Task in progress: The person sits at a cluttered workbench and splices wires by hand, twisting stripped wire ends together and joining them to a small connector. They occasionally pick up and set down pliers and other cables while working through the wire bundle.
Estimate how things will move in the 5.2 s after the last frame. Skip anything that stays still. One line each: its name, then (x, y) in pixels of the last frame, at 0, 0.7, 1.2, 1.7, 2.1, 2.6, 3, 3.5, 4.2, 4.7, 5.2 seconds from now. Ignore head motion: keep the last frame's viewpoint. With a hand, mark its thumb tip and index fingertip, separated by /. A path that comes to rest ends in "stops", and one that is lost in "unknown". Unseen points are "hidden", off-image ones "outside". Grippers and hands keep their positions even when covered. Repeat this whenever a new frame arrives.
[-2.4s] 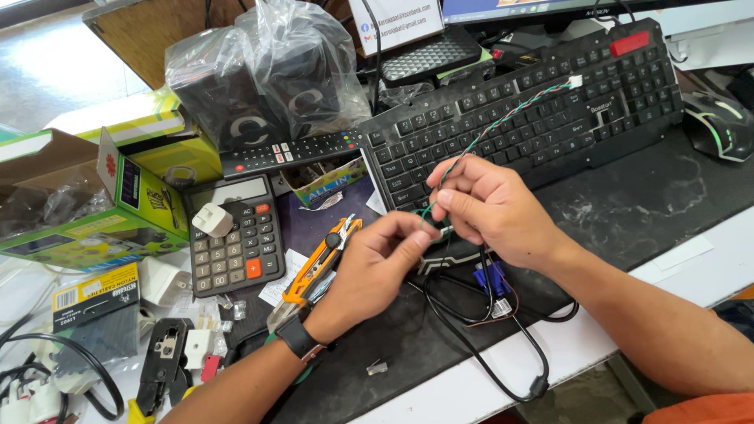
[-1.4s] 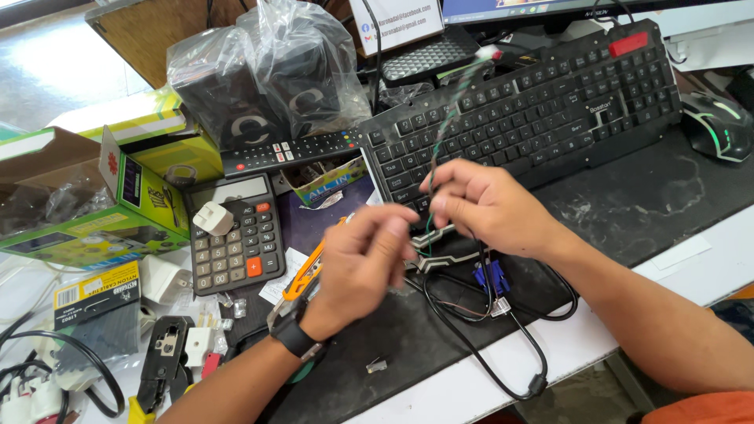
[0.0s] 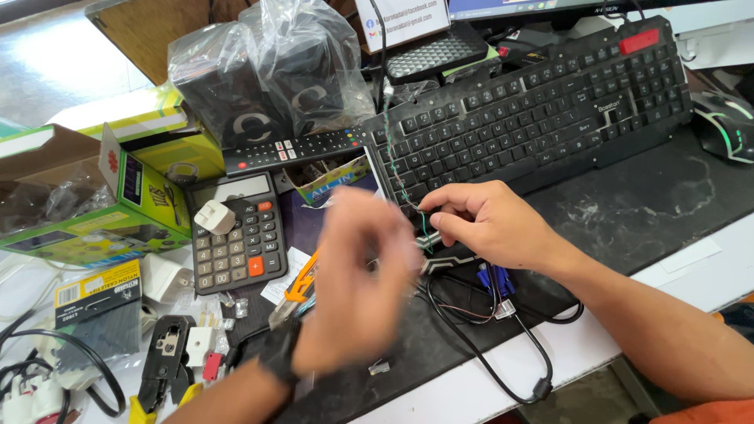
twisted wire bundle with white connector: (410, 200) (412, 203) (412, 202) (406, 204) (399, 204) (391, 199) (408, 201) (387, 195) (419, 199) (423, 202) (424, 189)
right hand: (436, 219)/(421, 210) (438, 222)/(424, 212) (434, 213)/(420, 205) (430, 217)/(417, 202) (424, 223)/(412, 205) (433, 218)/(429, 221) (424, 222)/(410, 212) (452, 213)/(435, 216) (443, 203)/(431, 197) (431, 233)/(421, 233) (408, 210)/(402, 208)

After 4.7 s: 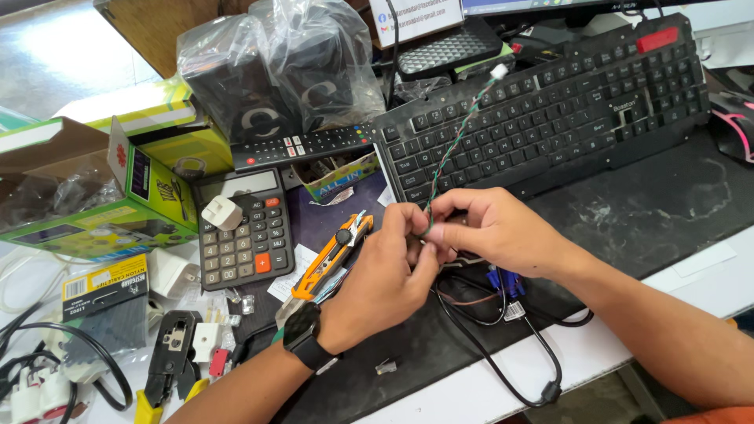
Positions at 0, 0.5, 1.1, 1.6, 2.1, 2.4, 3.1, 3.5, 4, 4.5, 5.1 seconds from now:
twisted wire bundle with white connector: (431, 200) (432, 187) (419, 156) (376, 180) (372, 181) (382, 179) (392, 186) (414, 179) (422, 178) (414, 180) (410, 178)
left hand: (436, 243)/(426, 222) (397, 226)/(411, 190) (427, 227)/(428, 212) (382, 185)/(392, 198) (377, 179)/(384, 194) (391, 190)/(395, 192) (402, 204)/(406, 184) (409, 217)/(402, 177) (407, 210)/(406, 207) (420, 223)/(417, 218) (427, 242)/(426, 235)
right hand: (438, 232)/(428, 231) (415, 209)/(410, 206) (416, 169)/(407, 170) (406, 222)/(410, 190) (406, 219)/(404, 208) (410, 205)/(408, 199) (414, 210)/(420, 200) (413, 203)/(404, 197) (417, 191)/(420, 200) (417, 199)/(403, 185) (417, 194)/(407, 196)

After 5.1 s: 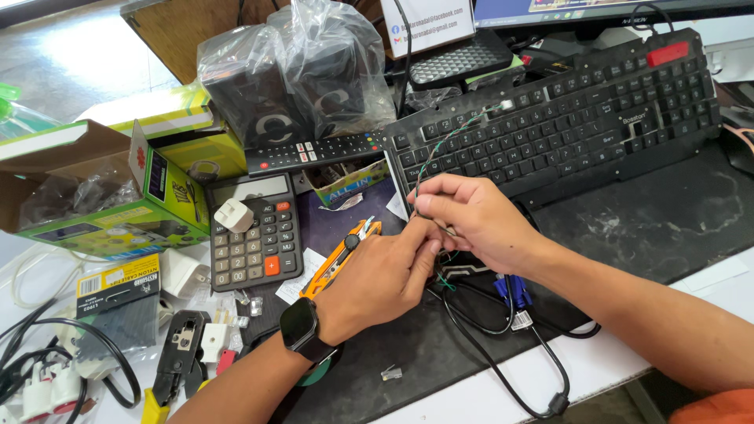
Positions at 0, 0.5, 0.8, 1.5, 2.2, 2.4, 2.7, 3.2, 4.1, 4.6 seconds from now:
twisted wire bundle with white connector: (418, 186) (400, 189) (371, 182) (401, 191) (392, 189) (392, 189) (394, 183) (393, 183) (420, 190) (439, 194)
left hand: (434, 249)/(433, 242) (406, 198)/(393, 185) (376, 183)/(380, 204) (406, 200)/(409, 200) (391, 190)/(396, 189) (387, 190)/(394, 189) (388, 193)/(397, 193) (388, 192)/(397, 195) (420, 229)/(415, 200) (413, 214)/(408, 193)
right hand: (425, 201)/(415, 203) (418, 227)/(397, 210) (422, 235)/(407, 220) (419, 217)/(420, 204) (435, 199)/(422, 207) (415, 229)/(414, 220) (416, 233)/(407, 224) (445, 181)/(423, 184) (426, 226)/(426, 212) (427, 207)/(426, 205)

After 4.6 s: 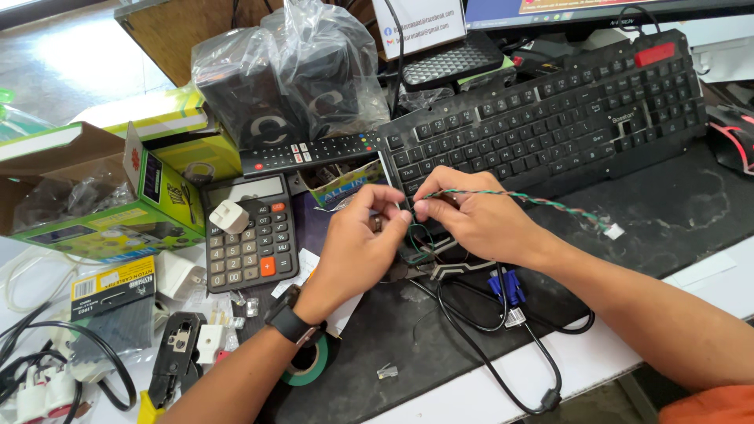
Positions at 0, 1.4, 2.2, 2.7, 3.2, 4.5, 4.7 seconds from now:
twisted wire bundle with white connector: (434, 194) (435, 169) (403, 192) (376, 188) (369, 182) (381, 188) (387, 194)
left hand: (408, 214)/(402, 194) (407, 220)/(400, 195) (400, 202)/(378, 176) (378, 189)/(382, 194) (348, 177)/(344, 179) (387, 199)/(387, 189) (410, 221)/(399, 191)
right hand: (422, 207)/(421, 205) (443, 175)/(434, 162) (438, 247)/(429, 247) (425, 231)/(407, 200) (414, 231)/(407, 209) (422, 202)/(418, 194) (418, 209)/(410, 195)

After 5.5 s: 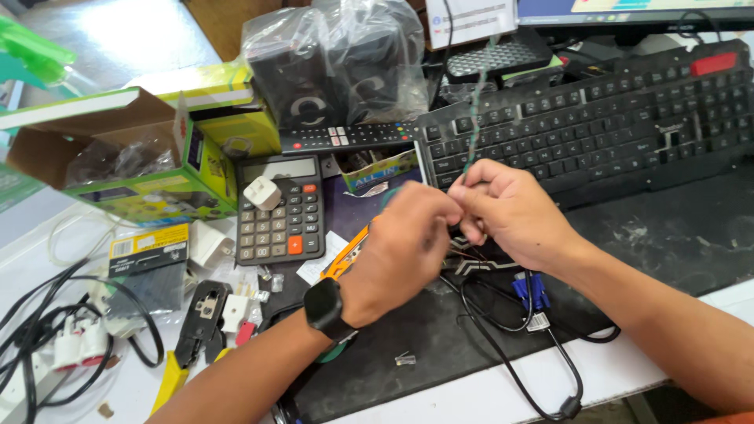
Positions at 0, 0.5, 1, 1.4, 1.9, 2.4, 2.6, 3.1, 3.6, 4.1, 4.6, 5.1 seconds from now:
twisted wire bundle with white connector: (465, 174) (460, 183) (440, 182) (431, 184) (415, 183) (404, 179) (413, 180) (435, 182) (442, 181) (456, 171) (455, 168) (437, 176)
left hand: (445, 221)/(453, 206) (492, 257)/(488, 239) (447, 212)/(440, 199) (434, 202)/(428, 197) (427, 200)/(421, 206) (416, 190)/(415, 187) (430, 204)/(421, 180) (442, 218)/(441, 183) (434, 207)/(425, 186) (457, 233)/(453, 218) (442, 240)/(467, 212) (439, 211)/(441, 196)
right hand: (459, 188)/(460, 195) (466, 198)/(461, 176) (447, 210)/(447, 193) (439, 213)/(444, 196) (440, 209)/(442, 201) (433, 234)/(426, 221) (450, 201)/(449, 185) (443, 210)/(435, 199) (448, 199)/(448, 194) (456, 185)/(455, 181) (460, 182)/(455, 176) (450, 198)/(435, 180)

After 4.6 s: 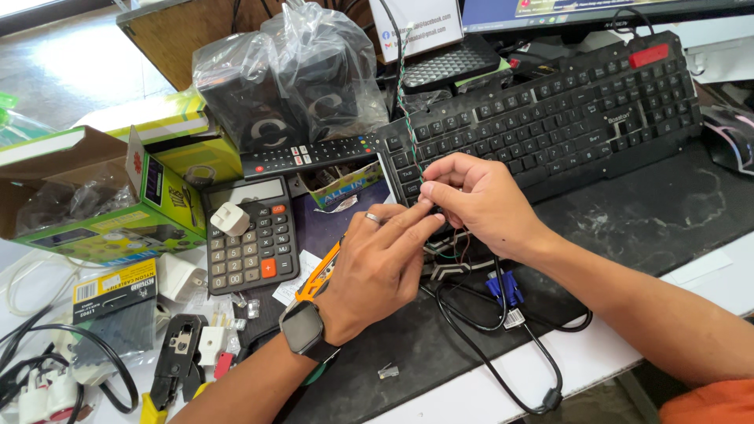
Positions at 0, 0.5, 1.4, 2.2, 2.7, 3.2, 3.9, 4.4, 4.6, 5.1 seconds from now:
twisted wire bundle with white connector: (422, 174) (406, 184) (394, 195) (371, 188) (345, 177) (391, 191) (419, 197) (439, 181) (436, 183) (423, 188)
left hand: (417, 247)/(437, 217) (411, 219)/(410, 203) (402, 210)/(400, 209) (380, 200)/(379, 197) (347, 185)/(351, 181) (391, 205)/(394, 199) (411, 222)/(407, 204) (416, 225)/(413, 221) (429, 242)/(432, 238) (412, 212)/(407, 212)
right hand: (429, 187)/(424, 181) (421, 204)/(405, 187) (412, 220)/(417, 214) (435, 213)/(409, 210) (418, 238)/(391, 236) (422, 200)/(417, 191) (423, 219)/(420, 217) (428, 197)/(429, 196) (427, 202)/(426, 198) (419, 219)/(412, 194)

